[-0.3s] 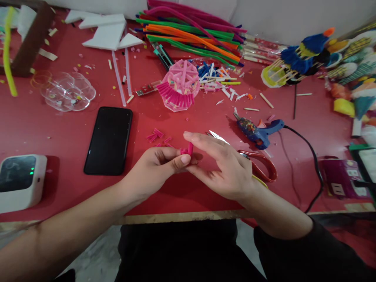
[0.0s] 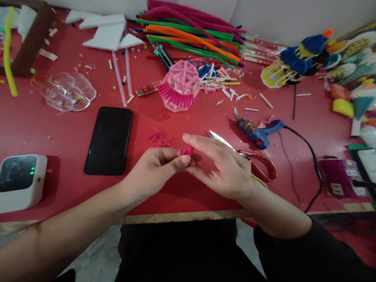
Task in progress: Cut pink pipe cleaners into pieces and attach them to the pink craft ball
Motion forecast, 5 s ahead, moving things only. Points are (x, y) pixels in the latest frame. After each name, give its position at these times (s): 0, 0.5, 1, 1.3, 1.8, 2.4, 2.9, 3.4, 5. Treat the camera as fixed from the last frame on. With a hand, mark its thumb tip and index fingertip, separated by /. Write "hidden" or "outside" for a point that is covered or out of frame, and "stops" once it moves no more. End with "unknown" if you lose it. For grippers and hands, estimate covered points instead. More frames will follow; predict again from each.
scissors with yellow and red handles: (241, 154) (241, 154) (242, 159) (255, 174) (226, 187) (221, 186) (220, 186) (216, 180) (208, 163)
bunch of short pink pipe cleaner pieces: (187, 150) (180, 142) (179, 141) (183, 146) (177, 144) (175, 143) (173, 139) (176, 141) hidden
left hand: (195, 158)/(200, 166) (187, 147)/(191, 155) (188, 145)/(192, 154) (182, 149)/(186, 153) (176, 150)/(174, 159) (171, 150)/(170, 157) (170, 147)/(167, 157) (173, 151)/(166, 168) unknown
right hand: (189, 163)/(182, 142) (220, 152)/(223, 143) (257, 172)/(254, 169) (241, 178)/(260, 179) (210, 192)/(229, 197) (207, 192)/(225, 198) (207, 194)/(226, 200) (204, 190)/(223, 193) (222, 150)/(218, 149)

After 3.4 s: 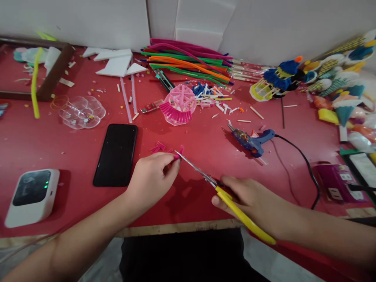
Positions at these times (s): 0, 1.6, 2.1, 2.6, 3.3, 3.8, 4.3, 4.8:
scissors with yellow and red handles: (217, 188) (209, 172) stops
blue hot glue gun: (250, 142) (250, 142) (250, 142) (250, 142) (250, 142) (252, 140) (324, 109) (364, 69)
bunch of short pink pipe cleaner pieces: (179, 153) hidden (146, 127) (142, 128) (162, 133) (182, 142) (182, 148) (182, 148)
right hand: (207, 198)/(226, 202) (221, 160)/(218, 159) (194, 147)/(186, 149) (172, 138)/(170, 142) (221, 99)/(215, 103) (268, 142)/(246, 131) (301, 107)/(302, 107) (319, 84)/(322, 73)

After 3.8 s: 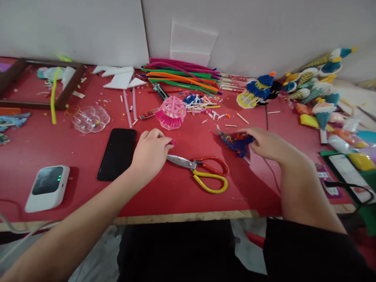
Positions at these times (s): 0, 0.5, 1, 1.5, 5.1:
pink craft ball with fringe: (172, 113) (172, 113) (171, 111) (149, 124) hidden
blue hot glue gun: (236, 143) (289, 115) (312, 85) (244, 128) (226, 173)
left hand: (171, 145)/(173, 148) (172, 138)/(154, 117) (171, 128)/(155, 103) (160, 126)/(154, 118) unknown
right hand: (252, 144)/(234, 134) (277, 114)/(278, 114) (289, 95)/(291, 86) (219, 138)/(213, 134) (211, 172)/(213, 168)

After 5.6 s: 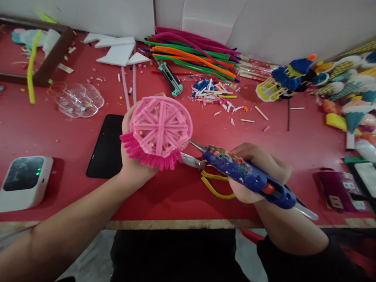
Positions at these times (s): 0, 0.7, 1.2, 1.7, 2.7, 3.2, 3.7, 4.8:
pink craft ball with fringe: hidden (122, 103) (131, 108) (155, 118) (171, 128) stops
blue hot glue gun: (244, 159) (241, 144) (252, 141) stops

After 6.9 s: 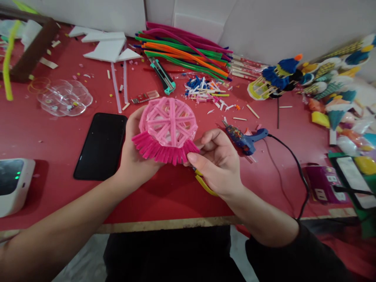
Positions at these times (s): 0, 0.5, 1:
pink craft ball with fringe: (168, 130) (152, 111) (121, 96)
left hand: (183, 170)/(156, 114) (175, 141)/(151, 114) (154, 125)/(130, 115)
right hand: (188, 156)/(203, 147) (190, 148)/(194, 144) (184, 163)/(185, 159)

